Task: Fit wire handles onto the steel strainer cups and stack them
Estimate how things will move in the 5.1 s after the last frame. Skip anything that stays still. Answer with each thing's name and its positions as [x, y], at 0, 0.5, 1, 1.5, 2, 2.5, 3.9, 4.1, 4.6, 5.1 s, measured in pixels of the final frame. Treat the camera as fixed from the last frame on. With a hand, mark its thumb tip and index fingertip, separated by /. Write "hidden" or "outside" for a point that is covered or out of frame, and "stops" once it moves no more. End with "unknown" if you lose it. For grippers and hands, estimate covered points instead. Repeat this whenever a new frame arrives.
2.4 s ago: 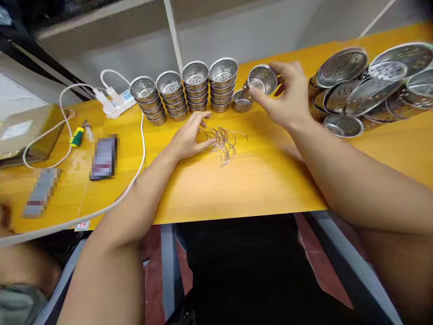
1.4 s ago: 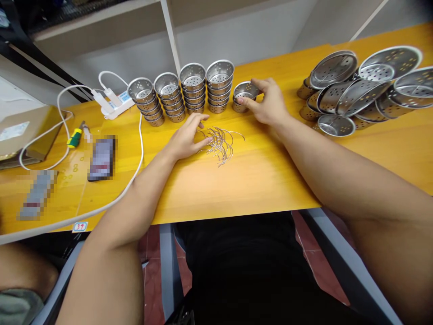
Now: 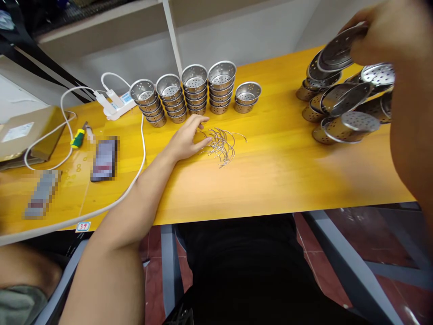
perforated steel cup: hidden [333, 45] [301, 42] [218, 125] [215, 132] [207, 128] [207, 125] [199, 117] [208, 126] [258, 77]
perforated steel cup: hidden [323, 62] [268, 70] [204, 134] [202, 137] [198, 135] [199, 130] [190, 123] [199, 133] [199, 129]
left hand: [209, 140]/[210, 121] [208, 140]/[209, 122] [216, 140]/[210, 107] [221, 149]/[215, 110] [218, 151]/[217, 120] [214, 144]/[214, 113] [214, 140]/[212, 112] [207, 134]/[197, 104] [216, 145]/[211, 113] [214, 145]/[205, 109]

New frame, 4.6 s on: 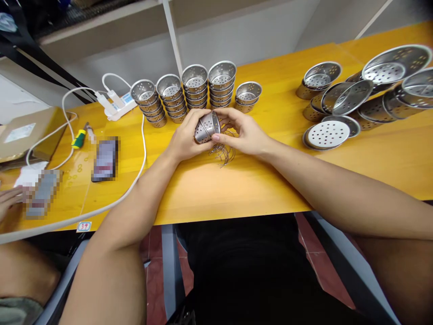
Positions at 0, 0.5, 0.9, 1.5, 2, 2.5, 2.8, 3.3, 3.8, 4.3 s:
perforated steel cup: [209, 125] [259, 76] [250, 86] stops
perforated steel cup: [200, 133] [199, 128] [199, 128] [203, 123] [206, 127] [207, 127] [207, 125] [202, 121] [218, 130] [263, 71]
left hand: [217, 145]/[212, 113] [215, 145]/[206, 109] [214, 145]/[205, 110] [214, 142]/[203, 110] [216, 145]/[210, 117] [216, 144]/[213, 115] [218, 141]/[212, 114] [212, 139]/[200, 108] [222, 148]/[218, 122] [215, 140]/[215, 116]
right hand: [211, 143]/[208, 114] [245, 89]/[256, 70] [240, 100]/[254, 77] [230, 101]/[228, 98] [209, 145]/[211, 135] [208, 141]/[216, 131] [208, 136]/[214, 130] [218, 143]/[223, 131] [213, 147]/[210, 122] [248, 89]/[257, 60]

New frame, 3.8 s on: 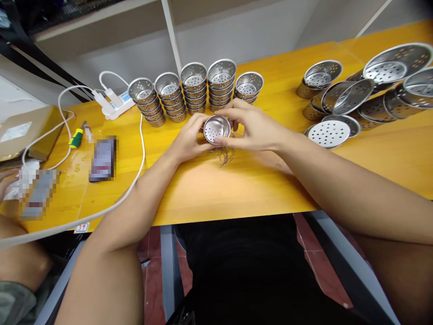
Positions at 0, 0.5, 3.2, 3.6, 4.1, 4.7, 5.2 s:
perforated steel cup: [216, 130] [262, 69] [251, 75] stops
perforated steel cup: [328, 135] [328, 135] [310, 125] [218, 127] [212, 123] [212, 124] [204, 122]
left hand: [220, 148]/[216, 122] [214, 140]/[214, 116] [209, 138]/[211, 125] [221, 151]/[217, 110] [216, 139]/[215, 108] [214, 137]/[216, 112] [211, 137]/[206, 109]
right hand: [212, 148]/[209, 122] [247, 88]/[256, 59] [295, 142]/[302, 113] [219, 150]/[217, 114] [212, 145]/[209, 130] [210, 137]/[223, 131] [214, 143]/[221, 135]

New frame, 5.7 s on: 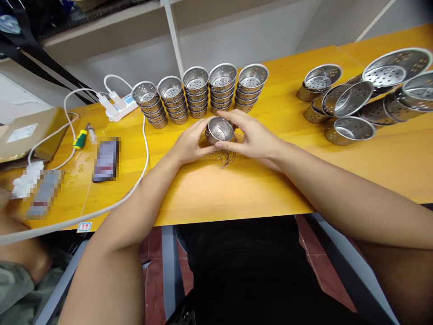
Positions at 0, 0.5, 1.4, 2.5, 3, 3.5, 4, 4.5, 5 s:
perforated steel cup: [220, 131] [257, 65] [253, 68] stops
perforated steel cup: [323, 78] [323, 78] [323, 78] hidden [230, 123] [207, 128] [210, 128] [213, 128] [208, 125]
perforated steel cup: [306, 93] [306, 93] [306, 93] hidden [218, 131] [198, 135] [199, 135] [199, 134] [197, 131]
left hand: [220, 149]/[217, 118] [213, 141]/[211, 119] [210, 141]/[211, 121] [210, 141]/[211, 122] [225, 155]/[219, 108] [217, 149]/[211, 115] [217, 147]/[211, 119] [217, 147]/[213, 117] [214, 140]/[205, 114]
right hand: [214, 149]/[211, 117] [245, 88]/[255, 47] [240, 102]/[258, 61] unknown

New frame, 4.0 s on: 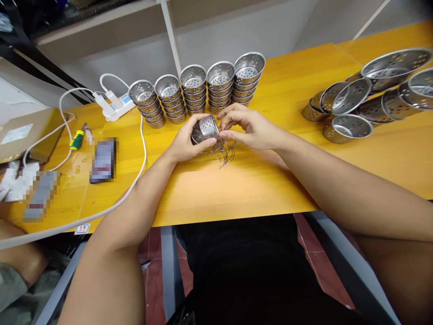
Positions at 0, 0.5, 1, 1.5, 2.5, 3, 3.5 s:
perforated steel cup: [208, 127] [211, 127] [206, 124] [298, 48] [271, 96] stops
perforated steel cup: [197, 135] [197, 133] [194, 130] [205, 137] [205, 131] [208, 131] [208, 132]
left hand: [216, 146]/[210, 118] [216, 146]/[212, 115] [213, 139]/[203, 113] [215, 163]/[210, 112] [219, 150]/[209, 119] [218, 152]/[210, 122] [217, 153]/[211, 122]
right hand: [219, 140]/[222, 134] [225, 133]/[227, 126] [218, 144]/[213, 125] [280, 60]/[303, 28] [218, 142]/[208, 139] [221, 147]/[219, 142] [219, 144]/[222, 140]

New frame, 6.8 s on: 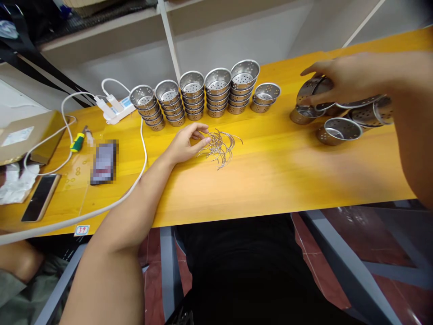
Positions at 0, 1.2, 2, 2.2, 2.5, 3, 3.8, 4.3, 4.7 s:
nested pair of perforated steel cups: [317, 91] hidden [215, 141] [216, 138] [210, 129] [209, 127] [209, 129] [196, 114] [206, 125]
left hand: [210, 141]/[208, 130] [211, 141]/[208, 129] [220, 157]/[220, 127] [220, 156]/[219, 125] [217, 148]/[211, 117] [213, 143]/[212, 117] [214, 142]/[211, 118] [203, 132]/[187, 101] [212, 145]/[203, 111]

